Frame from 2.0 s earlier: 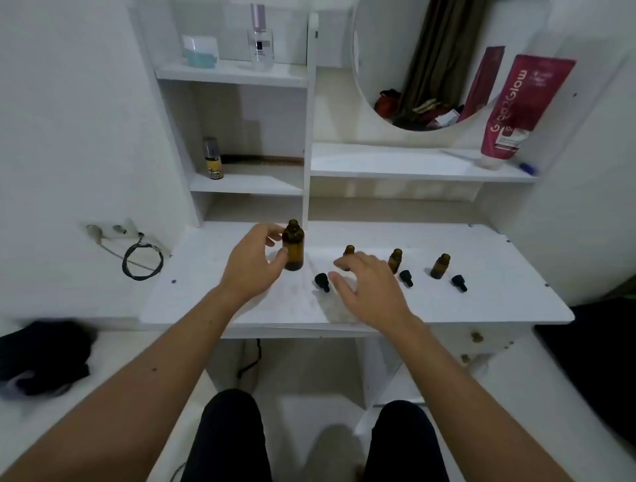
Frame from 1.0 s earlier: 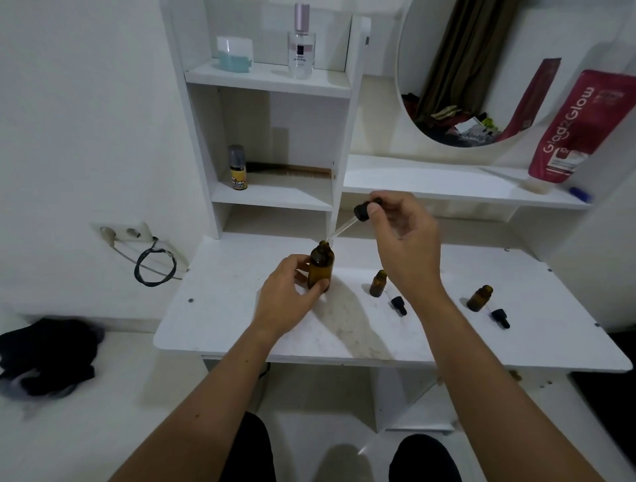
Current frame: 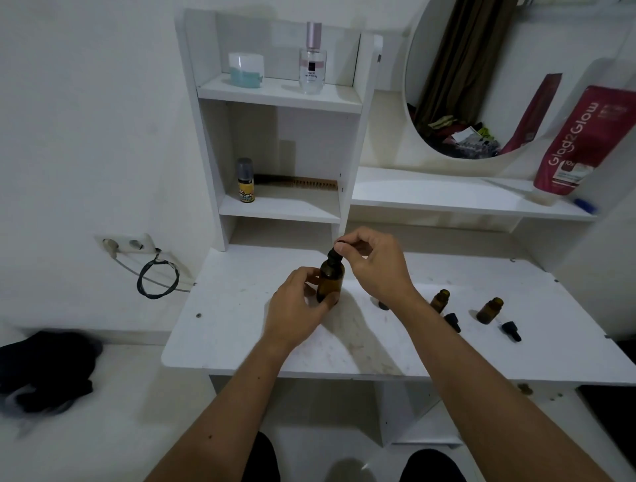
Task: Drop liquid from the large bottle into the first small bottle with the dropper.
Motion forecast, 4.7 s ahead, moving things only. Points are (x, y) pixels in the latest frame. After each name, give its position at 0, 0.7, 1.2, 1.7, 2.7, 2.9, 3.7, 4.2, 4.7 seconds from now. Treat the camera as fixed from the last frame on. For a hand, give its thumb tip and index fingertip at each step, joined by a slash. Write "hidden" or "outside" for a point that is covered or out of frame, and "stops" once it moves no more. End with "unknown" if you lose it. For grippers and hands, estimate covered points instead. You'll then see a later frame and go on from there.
large glass dropper with black bulb: (335, 256) (380, 225) (430, 254) (407, 274) (420, 253) (415, 241) (342, 241) (337, 253) (373, 219)
left hand: (338, 293)/(322, 276) (340, 308)/(323, 294) (397, 303)/(379, 280) (395, 300)/(388, 287) (389, 314)/(371, 291) (362, 318)/(349, 302) (338, 293)/(322, 273) (336, 294)/(321, 274) (337, 298)/(316, 275)
right hand: (341, 247)/(339, 248) (392, 215)/(391, 206) (439, 247)/(439, 240) (412, 266)/(412, 267) (430, 246)/(426, 238) (427, 233)/(424, 224) (349, 235)/(347, 228) (342, 245)/(341, 245) (386, 212)/(384, 202)

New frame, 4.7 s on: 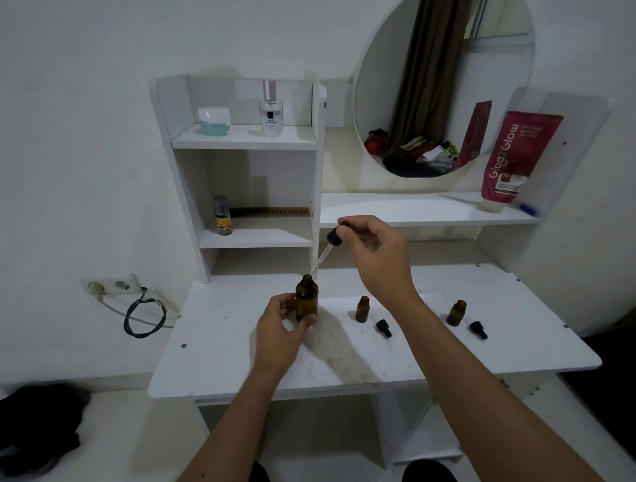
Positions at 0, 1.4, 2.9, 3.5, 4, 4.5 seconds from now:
large glass dropper with black bulb: (333, 240) (372, 286) (337, 239) (304, 272) (306, 272) (342, 249)
left hand: (314, 315)/(293, 296) (366, 312)/(362, 300) (311, 316)/(286, 297) (310, 311)/(296, 296) (309, 309)/(294, 295) (327, 324)/(308, 318)
right hand: (344, 232)/(341, 224) (378, 280)/(376, 283) (348, 231)/(347, 222) (307, 264)/(306, 259) (310, 266)/(308, 260) (354, 240)/(351, 231)

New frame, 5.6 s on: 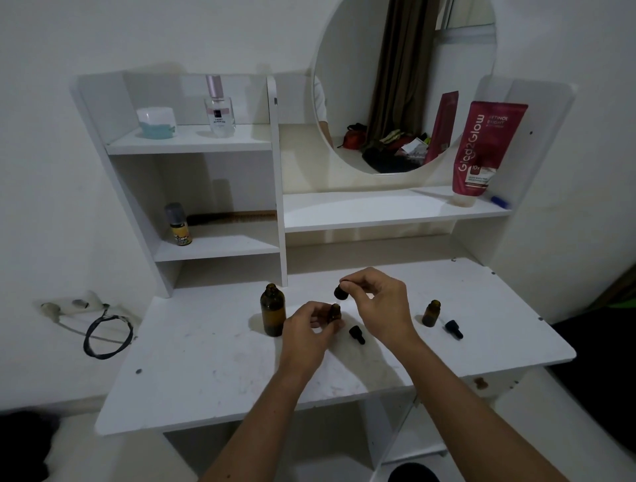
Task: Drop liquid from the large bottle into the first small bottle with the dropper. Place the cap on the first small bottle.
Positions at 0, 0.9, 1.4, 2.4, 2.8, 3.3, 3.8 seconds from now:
large glass dropper with black bulb: (341, 293) (337, 294) (323, 265) (271, 287) stops
left hand: (341, 320)/(334, 309) (339, 320)/(333, 308) (310, 337)/(300, 324) (275, 323)/(262, 307) (275, 325)/(256, 306) (290, 342)/(287, 338) (338, 328)/(322, 310)
right hand: (347, 284)/(342, 285) (342, 287)/(339, 284) (332, 256)/(332, 246) (275, 282)/(274, 274) (284, 281)/(287, 269) (372, 335)/(371, 326) (363, 340)/(368, 336)

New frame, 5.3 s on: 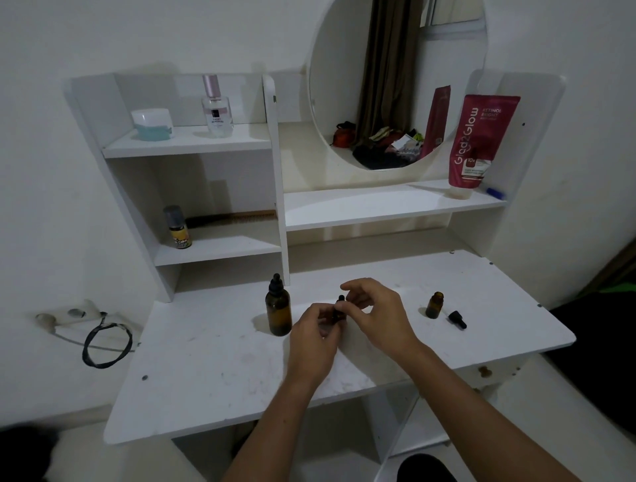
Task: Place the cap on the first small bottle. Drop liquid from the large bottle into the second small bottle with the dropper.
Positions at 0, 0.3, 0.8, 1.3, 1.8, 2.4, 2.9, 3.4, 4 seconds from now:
left hand: (341, 320)/(338, 308) (340, 319)/(338, 309) (341, 321)/(337, 310) (339, 319)/(335, 309) (338, 319)/(334, 309) (337, 319)/(339, 312) (339, 322)/(339, 308) (300, 326)/(286, 314) (290, 315)/(273, 299)
right hand: (339, 303)/(342, 287) (343, 305)/(338, 293) (341, 302)/(342, 288) (348, 308)/(336, 293) (350, 306)/(340, 292) (343, 307)/(337, 296) (338, 305)/(338, 287) (305, 288)/(307, 273) (276, 280)/(277, 282)

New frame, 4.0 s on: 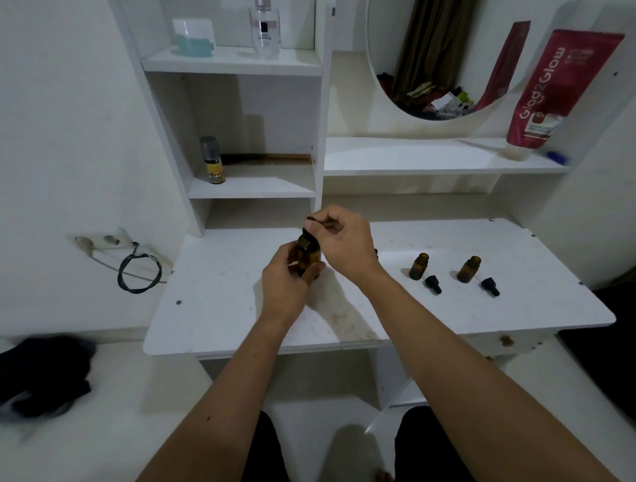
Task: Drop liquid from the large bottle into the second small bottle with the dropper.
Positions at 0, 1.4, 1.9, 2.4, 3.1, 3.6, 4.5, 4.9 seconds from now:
large glass dropper with black bulb: (309, 232) (452, 218) (438, 236) (432, 241) (437, 237) (407, 206) (313, 219) (311, 216)
left hand: (320, 261)/(304, 244) (428, 282)/(408, 255) (419, 268)/(417, 259) (417, 269)/(419, 261) (419, 271)/(411, 254) (365, 286)/(353, 269) (313, 266)/(300, 251) (313, 267)/(300, 251)
right hand: (311, 224)/(312, 226) (464, 211)/(460, 206) (444, 230)/(441, 226) (439, 234)/(435, 237) (445, 233)/(439, 229) (417, 197)/(414, 191) (313, 209)/(313, 211) (313, 205)/(312, 207)

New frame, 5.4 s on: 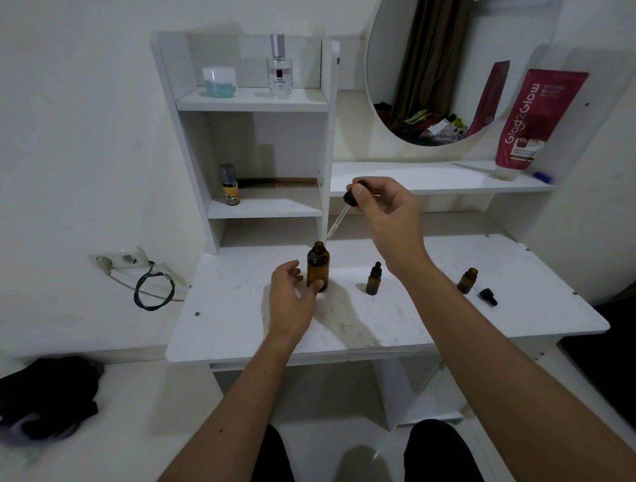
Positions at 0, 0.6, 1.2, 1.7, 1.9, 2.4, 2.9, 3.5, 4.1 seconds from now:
large glass dropper with black bulb: (349, 201) (430, 241) (453, 239) (440, 246) (432, 253) (427, 255) (433, 253) (428, 233) (348, 205)
left hand: (319, 281)/(297, 263) (401, 304)/(393, 290) (427, 287)/(415, 268) (425, 282)/(419, 273) (424, 281)/(417, 272) (421, 280)/(418, 272) (425, 280)/(419, 273) (396, 307)/(384, 287) (328, 281)/(299, 262)
right hand: (359, 191)/(356, 185) (443, 234)/(441, 229) (467, 232)/(463, 229) (450, 241)/(446, 238) (437, 248)/(435, 246) (432, 250)/(429, 247) (439, 246)/(435, 246) (436, 227)/(434, 221) (357, 197)/(356, 190)

